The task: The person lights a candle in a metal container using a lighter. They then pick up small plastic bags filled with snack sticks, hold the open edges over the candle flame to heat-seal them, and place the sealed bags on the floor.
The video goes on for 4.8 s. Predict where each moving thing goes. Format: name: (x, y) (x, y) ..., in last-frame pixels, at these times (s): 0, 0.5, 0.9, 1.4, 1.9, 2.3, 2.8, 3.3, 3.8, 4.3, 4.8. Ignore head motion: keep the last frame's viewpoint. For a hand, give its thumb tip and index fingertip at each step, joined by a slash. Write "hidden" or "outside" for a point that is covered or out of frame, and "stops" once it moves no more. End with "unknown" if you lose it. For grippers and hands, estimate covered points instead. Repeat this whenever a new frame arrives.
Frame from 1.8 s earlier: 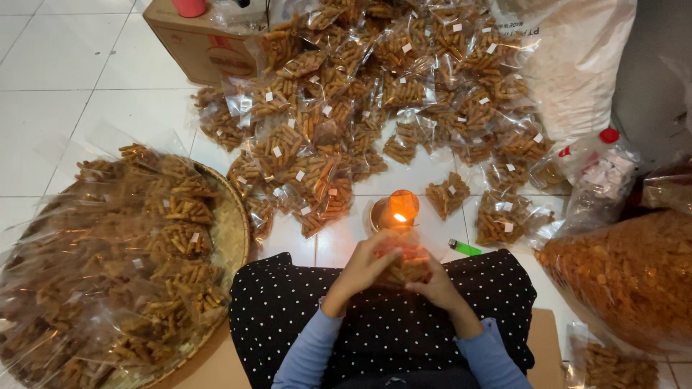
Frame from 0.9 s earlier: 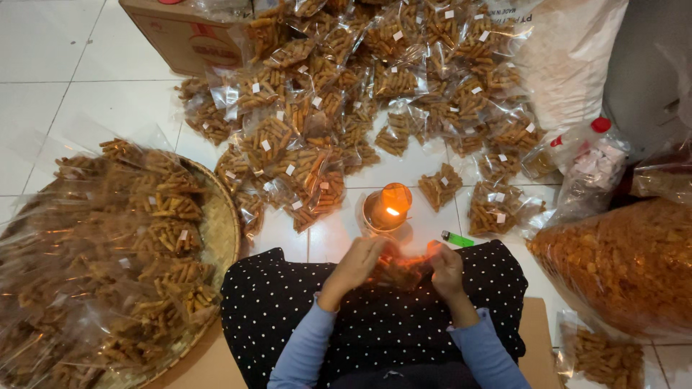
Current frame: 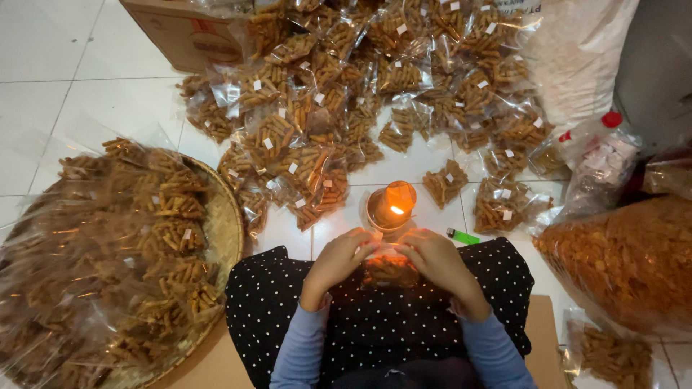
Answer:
clear plastic bag of snack sticks: (389, 269) (388, 263) (392, 268) (392, 264) (396, 261) (402, 262) (406, 263) (411, 266) (416, 265) (409, 264) (410, 264)
left hand: (375, 245)/(373, 243) (380, 220)/(381, 230) (393, 235)/(388, 238) (385, 230)/(380, 231) (390, 230)/(384, 228) (394, 228)/(387, 228) (397, 228)/(390, 227) (403, 230)/(394, 229) (404, 233)/(394, 231) (394, 227)/(387, 219) (396, 225)/(389, 223)
right hand: (400, 249)/(402, 248) (406, 231)/(405, 237) (407, 233)/(403, 237) (409, 229)/(403, 231) (412, 227)/(410, 231) (423, 231)/(420, 235) (429, 236)/(430, 238) (434, 243)/(436, 244) (423, 254)/(410, 227) (419, 232)/(418, 236) (420, 232)/(421, 233)

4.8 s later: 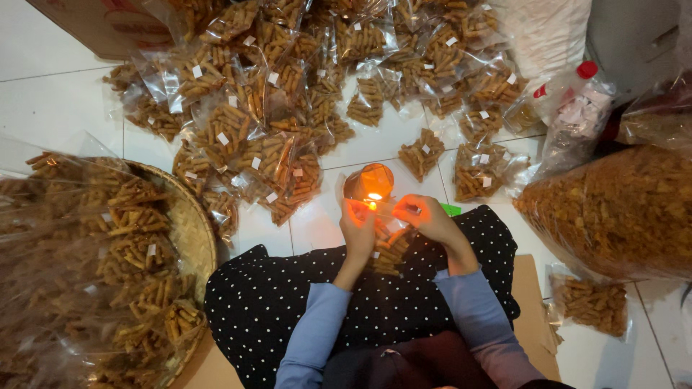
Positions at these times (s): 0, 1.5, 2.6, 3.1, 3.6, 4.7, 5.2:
clear plastic bag of snack sticks: (389, 249) (397, 244) (373, 250) (373, 248) stops
left hand: (371, 209)/(363, 208) (382, 225)/(375, 224) (354, 208)/(350, 208) (350, 205)/(344, 210) (350, 208)/(342, 214) (335, 215)/(334, 221) (338, 215)/(336, 221)
right hand: (396, 214)/(398, 215) (399, 251)/(381, 213) (384, 209)/(388, 212) (385, 207)/(391, 211) (381, 210)/(393, 213) (382, 211)/(387, 208) (387, 208)/(389, 205)

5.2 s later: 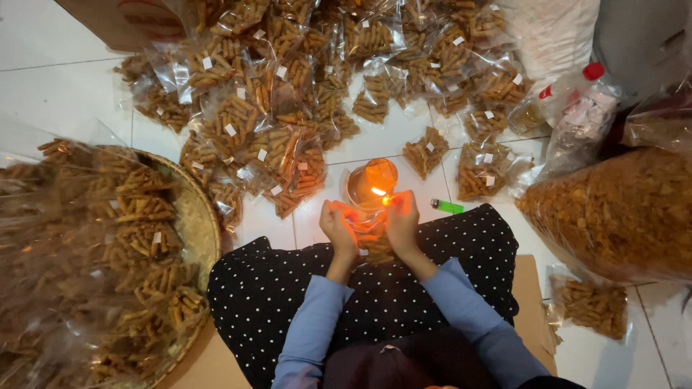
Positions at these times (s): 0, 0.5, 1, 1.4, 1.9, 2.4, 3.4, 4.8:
clear plastic bag of snack sticks: (372, 240) (379, 238) (379, 239) (421, 209) (475, 169) stops
clear plastic bag of snack sticks: hidden hidden hidden (123, 184) (123, 184) (123, 184) (78, 180) (329, 263)
left hand: (342, 208)/(341, 214) (354, 213)/(353, 215) (355, 214)/(352, 217) (351, 211)/(348, 200) (344, 206)/(355, 215) (379, 219)/(407, 210) (126, 176)/(65, 179) (346, 267)/(319, 205)
right hand: (392, 203)/(394, 199) (405, 222)/(393, 208) (397, 225)/(386, 209) (472, 197)/(462, 200) (445, 209)/(453, 195) (432, 233)/(449, 203) (412, 216)/(421, 193) (351, 272)/(346, 236)

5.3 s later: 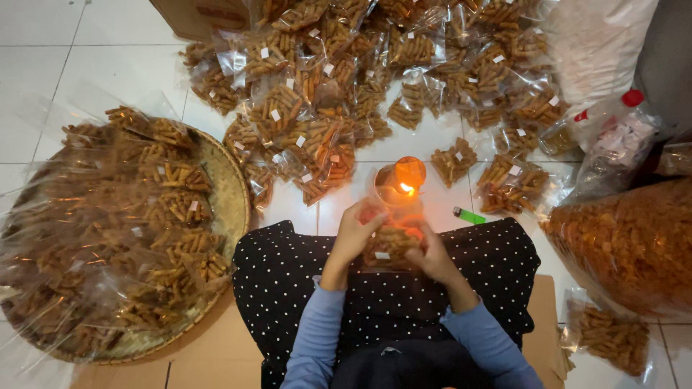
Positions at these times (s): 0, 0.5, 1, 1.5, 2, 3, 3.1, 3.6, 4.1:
clear plastic bag of snack sticks: (393, 243) (405, 247) (404, 251) (403, 254) (403, 242) (404, 228) (404, 227) (410, 228) (417, 232)
left hand: (387, 215)/(386, 212) (385, 209)/(398, 224) (385, 207)/(394, 220) (382, 214)/(377, 218) (403, 216)/(401, 214) (396, 199)/(393, 197) (396, 199)/(394, 197) (406, 199)/(400, 196) (408, 204)/(401, 200)
right hand: (402, 250)/(406, 226) (439, 222)/(436, 238) (435, 222)/(438, 208) (407, 220)/(415, 228) (415, 207)/(422, 218) (422, 204)/(420, 206) (424, 204)/(421, 206) (433, 212)/(434, 217) (439, 222)/(443, 224)

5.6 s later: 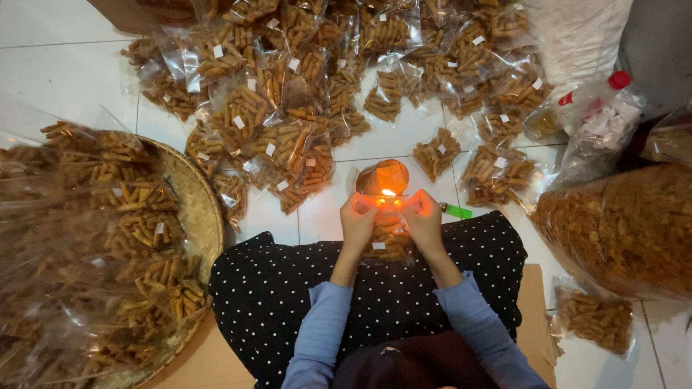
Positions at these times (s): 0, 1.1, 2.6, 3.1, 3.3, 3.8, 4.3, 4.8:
clear plastic bag of snack sticks: (389, 236) (381, 232) (396, 235) (396, 235) (398, 234) (448, 178) (509, 110) (509, 110)
clear plastic bag of snack sticks: hidden hidden (174, 303) (174, 303) (174, 303) (174, 303) (138, 328) (346, 287)
left hand: (378, 204)/(372, 205) (359, 205)/(360, 209) (386, 225)/(377, 229) (387, 224)/(381, 226) (392, 225)/(382, 226) (201, 251)/(186, 245) (161, 298)/(158, 291) (319, 307)/(329, 298)
right hand: (402, 205)/(408, 209) (397, 207)/(404, 206) (415, 234)/(406, 219) (410, 240)/(403, 219) (425, 226)/(423, 216) (515, 214)/(528, 204) (465, 213)/(469, 206) (358, 286)/(361, 239)

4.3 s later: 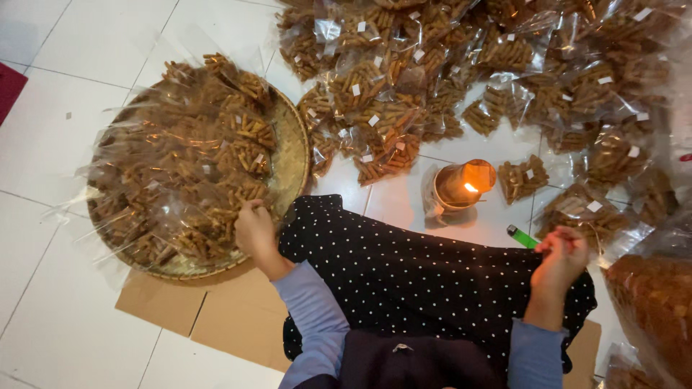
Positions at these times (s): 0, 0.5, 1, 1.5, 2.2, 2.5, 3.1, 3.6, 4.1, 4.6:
clear plastic bag of snack sticks: (234, 225) (427, 247) (472, 231) (470, 228) (477, 228) (474, 230) (466, 241) stops
left hand: (258, 208)/(257, 202) (410, 245)/(421, 241) (472, 264)/(476, 190) (475, 247)/(480, 207) (481, 246)/(483, 194) (476, 229)/(478, 209) (460, 212)/(468, 215) (457, 201)/(460, 219) (465, 210)/(469, 210) (465, 201)/(455, 197)
right hand: (553, 235)/(561, 229) (433, 256)/(455, 211) (459, 251)/(459, 237) (456, 255)/(466, 225) (461, 246)/(467, 223) (474, 249)/(487, 227) (521, 235)/(503, 247) (543, 226)/(536, 230) (484, 236)/(494, 221) (491, 213)/(489, 219)

